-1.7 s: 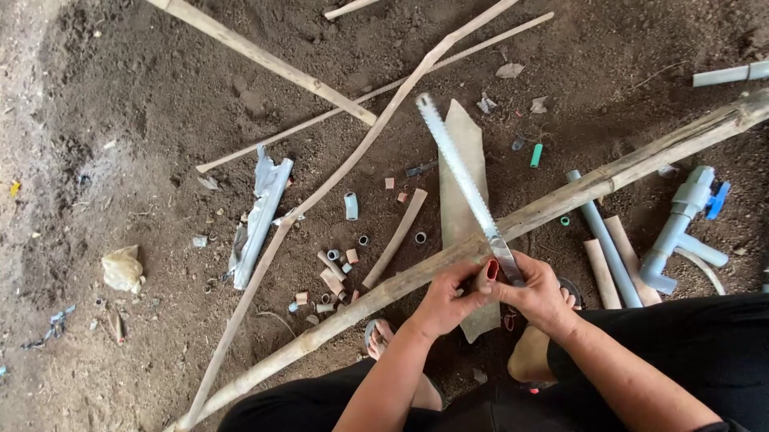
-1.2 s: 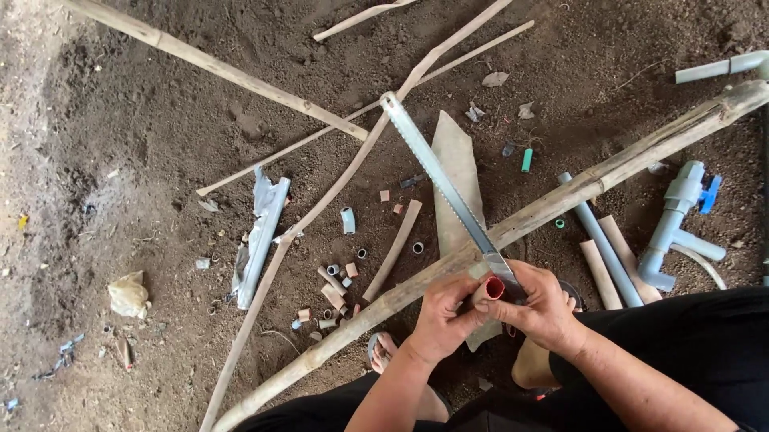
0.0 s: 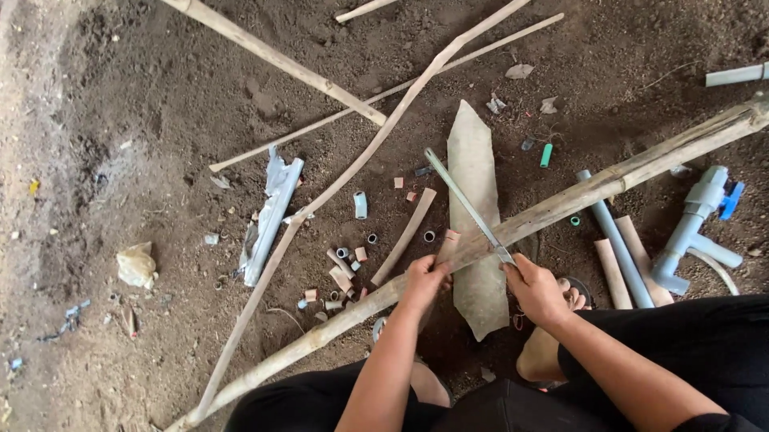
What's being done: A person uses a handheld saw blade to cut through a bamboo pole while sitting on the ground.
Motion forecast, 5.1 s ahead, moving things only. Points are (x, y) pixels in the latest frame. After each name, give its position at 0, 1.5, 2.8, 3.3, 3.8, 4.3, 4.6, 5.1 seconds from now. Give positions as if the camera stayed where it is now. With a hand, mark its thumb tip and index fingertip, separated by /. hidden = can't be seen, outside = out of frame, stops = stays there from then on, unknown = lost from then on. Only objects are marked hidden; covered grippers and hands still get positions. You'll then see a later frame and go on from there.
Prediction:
metal hacksaw blade: (471, 210) (474, 266) (489, 271) (485, 276) (474, 268) (475, 251) (473, 255) (475, 268)
short pinkish pipe piece: (445, 252) (453, 263) (456, 262) (454, 263) (452, 265) (445, 261) stops
right hand: (503, 271)/(511, 260) (504, 296)/(508, 298) (531, 312)/(544, 314) (530, 313)/(541, 315) (512, 298)/(516, 300) (522, 303)/(537, 304) (519, 297)/(532, 299) (515, 299)/(523, 306)

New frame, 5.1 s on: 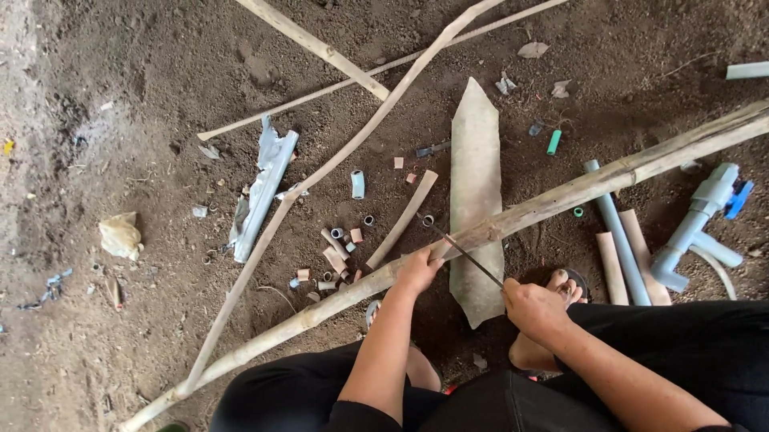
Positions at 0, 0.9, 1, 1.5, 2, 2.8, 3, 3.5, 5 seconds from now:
metal hacksaw blade: (470, 258) (459, 251) (442, 236) (478, 264) (475, 254) (480, 264) (476, 262) (483, 263) (470, 262)
right hand: (509, 290)/(517, 297) (497, 288)/(507, 298) (474, 271)/(481, 275) (534, 294)/(538, 306) (511, 286)/(520, 296) (515, 294)/(520, 307) (507, 293)/(512, 299) (518, 306)/(524, 304) (501, 300)/(500, 300)

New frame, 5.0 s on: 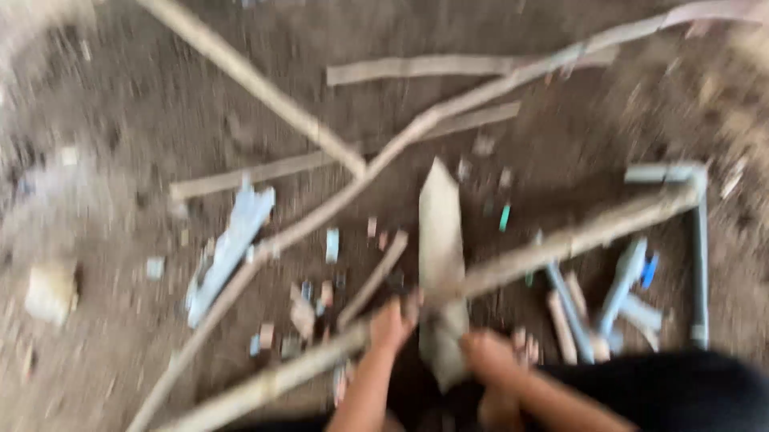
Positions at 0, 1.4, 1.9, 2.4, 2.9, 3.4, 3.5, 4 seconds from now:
metal hacksaw blade: (441, 318) (444, 309) (447, 320) (457, 333) (447, 323) (453, 317) (453, 318) (460, 331)
short pinkish pipe piece: (410, 307) (423, 316) (423, 319) stops
left hand: (412, 308)/(404, 297) (423, 324)/(415, 317) (431, 329)/(416, 321) (430, 332)/(418, 324) (423, 331)/(417, 328) (430, 328)/(415, 326) stops
right hand: (471, 356)/(470, 356) (484, 355)/(496, 356) (491, 362)/(501, 362) (485, 365)/(495, 369) (469, 349)/(476, 352) (504, 371)/(511, 370) (503, 370)/(510, 368) (507, 375)/(518, 377)

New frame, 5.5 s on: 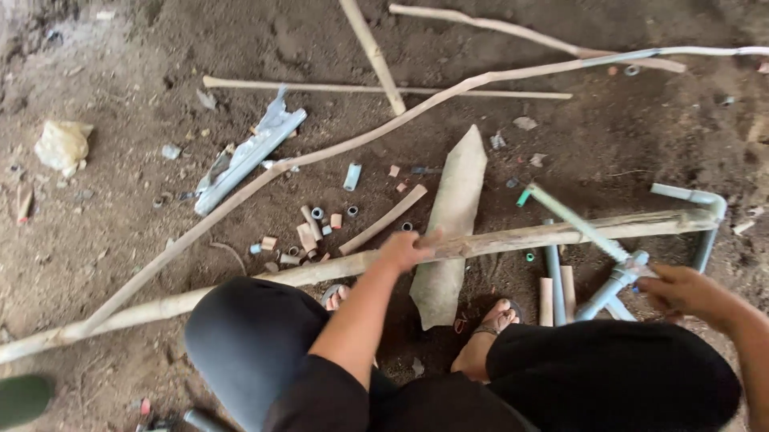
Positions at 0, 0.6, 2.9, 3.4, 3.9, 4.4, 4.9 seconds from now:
metal hacksaw blade: (583, 228) (548, 229) hidden (499, 226) (454, 248) (444, 262) (431, 250)
short pinkish pipe piece: (425, 241) (333, 237) (307, 177) (430, 238) (421, 261) stops
left hand: (433, 251)/(417, 248) (322, 250)/(316, 250) (314, 182)/(321, 167) (430, 247)/(419, 239) (423, 274)/(415, 259) (417, 270)/(411, 263) (414, 266)/(411, 263)
right hand: (640, 282)/(640, 297) (608, 309)/(592, 292) (550, 274)/(553, 269) (524, 283)/(519, 288) (479, 296)/(479, 303) (472, 306)/(477, 310) (456, 293)/(463, 299)

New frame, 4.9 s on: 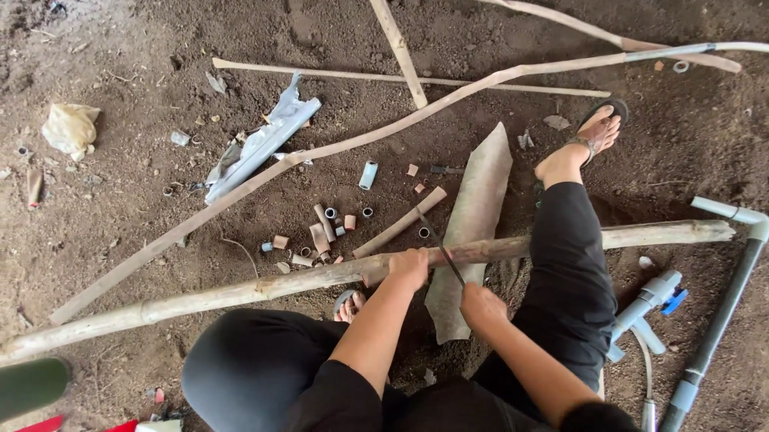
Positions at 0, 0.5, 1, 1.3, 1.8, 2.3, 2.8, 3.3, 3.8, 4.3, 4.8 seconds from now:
metal hacksaw blade: (441, 247) (443, 245) (438, 239) (471, 276) (457, 257) (450, 250) (446, 258) (451, 262) (468, 255) (452, 256) (447, 252)
right hand: (464, 296)/(471, 301) (472, 299)/(476, 304) (466, 289)/(470, 293) (505, 327)/(509, 333) (479, 307)/(489, 313) (479, 302)/(482, 307) (474, 307)/(476, 310) (480, 313)/(482, 318) (500, 321)/(494, 321) (479, 308)/(486, 314) (474, 303)/(481, 311)

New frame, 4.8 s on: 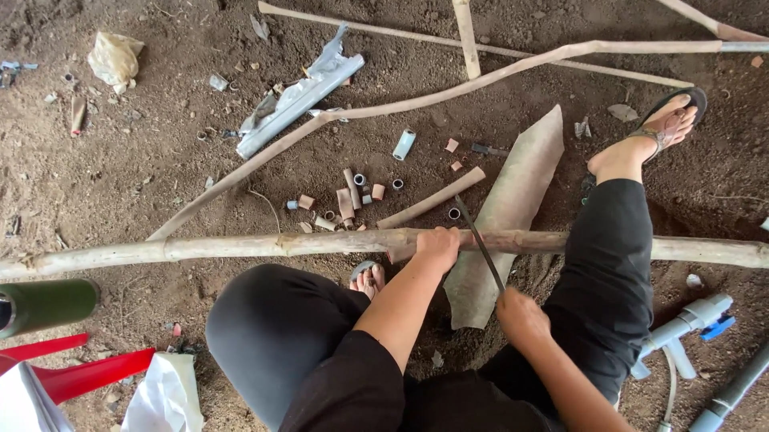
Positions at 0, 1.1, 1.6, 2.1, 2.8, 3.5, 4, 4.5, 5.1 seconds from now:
metal hacksaw blade: (479, 242) (497, 245) (491, 239) (483, 243) (484, 240) (473, 230) (480, 234) (479, 231) (444, 244)
short pinkish pipe piece: (459, 241) (459, 241) (458, 241) (457, 242) (457, 242) (455, 243) (454, 244) (440, 240) (393, 234)
left hand: (450, 243)/(448, 241) (450, 244)/(447, 240) (448, 245)/(445, 242) (448, 246)/(444, 242) (446, 247)/(443, 243) (445, 241)/(442, 243) (445, 252)/(440, 249) (430, 248)/(429, 242) (390, 244)/(389, 224)
right hand: (501, 298)/(507, 307) (508, 312)/(511, 318) (501, 299)/(503, 308) (499, 301)/(503, 310) (499, 301)/(504, 310) (487, 280)/(490, 293) (494, 292)/(501, 305) (492, 288)/(496, 300) (470, 298)/(475, 305)

